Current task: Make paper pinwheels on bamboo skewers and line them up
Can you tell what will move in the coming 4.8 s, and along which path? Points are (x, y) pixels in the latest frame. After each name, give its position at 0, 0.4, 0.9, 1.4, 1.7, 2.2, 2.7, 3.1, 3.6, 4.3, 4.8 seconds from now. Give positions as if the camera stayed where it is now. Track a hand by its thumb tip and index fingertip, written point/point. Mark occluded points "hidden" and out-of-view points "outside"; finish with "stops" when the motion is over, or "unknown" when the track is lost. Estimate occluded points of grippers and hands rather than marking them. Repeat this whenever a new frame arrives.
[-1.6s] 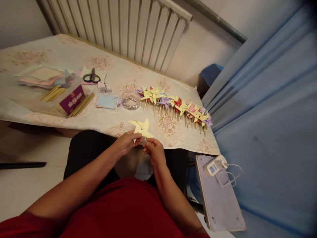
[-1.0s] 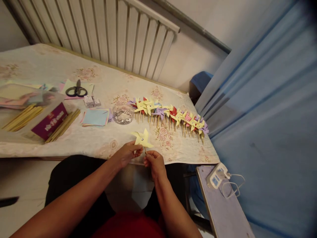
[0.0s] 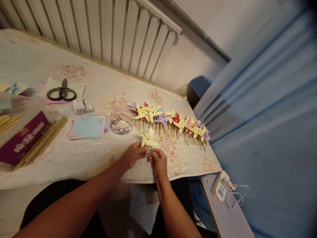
left hand: (150, 148)/(147, 147) (149, 147)/(147, 146) (149, 147)/(147, 146) (149, 146)/(146, 146) (148, 146)/(145, 146) (148, 146)/(145, 146) (147, 147)/(145, 145) (145, 148)/(143, 146) (142, 149)/(140, 147) (140, 149)/(138, 146) (144, 147)/(142, 143)

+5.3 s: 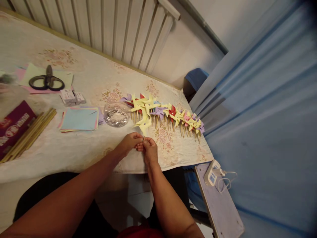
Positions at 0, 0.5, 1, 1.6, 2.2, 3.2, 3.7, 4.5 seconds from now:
yellow paper pinwheel on a skewer: (144, 124) (140, 123) (142, 123) (146, 127) (152, 132) (151, 131) (151, 130) (150, 129)
left hand: (144, 140)/(142, 139) (144, 142)/(141, 141) (144, 141)/(141, 140) (143, 146)/(142, 144) (144, 148)/(142, 148) stops
right hand: (142, 141)/(144, 140) (142, 143)/(143, 142) (142, 143)/(143, 142) (156, 139)/(157, 137) (159, 141)/(159, 133) (158, 144)/(154, 138) (156, 143)/(155, 137) (146, 143)/(143, 147)

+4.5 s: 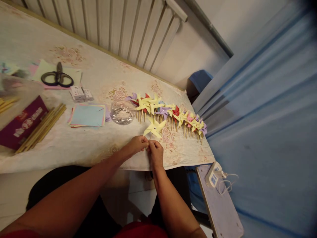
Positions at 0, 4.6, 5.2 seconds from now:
yellow paper pinwheel on a skewer: (155, 128) (140, 141) (150, 138)
bamboo stick: hidden (137, 122) (166, 146)
right hand: (151, 142)/(148, 145) (140, 125)/(137, 125) (172, 151)/(170, 149)

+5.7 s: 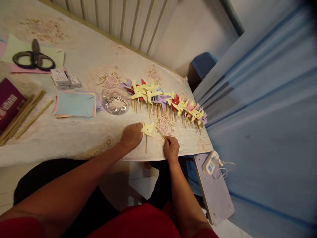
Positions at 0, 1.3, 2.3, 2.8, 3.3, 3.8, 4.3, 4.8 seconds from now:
yellow paper pinwheel on a skewer: (147, 130) (138, 135) (139, 134) stops
bamboo stick: (163, 136) (149, 142) (147, 143) stops
left hand: (140, 131)/(141, 128) (136, 137)/(141, 131) (137, 136)/(140, 134) stops
right hand: (168, 140)/(165, 138) (159, 148)/(154, 146) (156, 148)/(151, 146) (152, 146)/(146, 145) stops

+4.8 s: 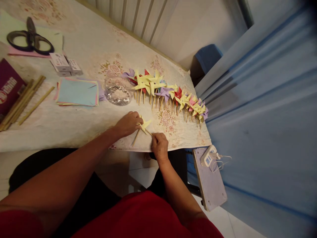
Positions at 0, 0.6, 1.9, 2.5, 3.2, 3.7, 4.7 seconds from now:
yellow paper pinwheel on a skewer: (144, 125) (144, 125) (144, 124) (143, 124) (141, 123) (142, 126) (138, 127)
bamboo stick: (148, 132) (148, 133) (147, 133) (147, 133) (160, 128) (165, 126) (158, 131)
left hand: (141, 126)/(142, 125) (141, 126)/(142, 125) (141, 126)/(142, 125) (140, 126)/(142, 126) (136, 139)/(132, 138) (125, 129)/(125, 129) (129, 119)/(133, 120)
right hand: (155, 137)/(150, 136) (155, 136)/(150, 136) (154, 138)/(150, 138) (154, 138)/(150, 138) (166, 135)/(164, 134) (168, 134)/(165, 133) (164, 138)/(160, 136)

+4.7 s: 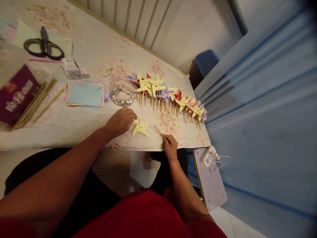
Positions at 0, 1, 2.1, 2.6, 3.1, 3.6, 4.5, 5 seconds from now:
bamboo stick: (159, 132) (153, 135) (149, 135) (148, 134) (148, 135) (148, 135) (149, 135) (161, 130)
left hand: (132, 119)/(135, 120) (140, 132)/(141, 128) (140, 131)/(140, 128) (141, 131)/(140, 129) (141, 130)/(140, 128) (141, 130)/(141, 128) (141, 130)/(141, 128) (138, 126)/(138, 123)
right hand: (165, 138)/(161, 136) (162, 139)/(158, 137) (158, 138)/(153, 136) (156, 138)/(152, 136) (156, 138)/(152, 137) (156, 138)/(152, 137) (156, 140)/(152, 139) (167, 135)/(165, 134)

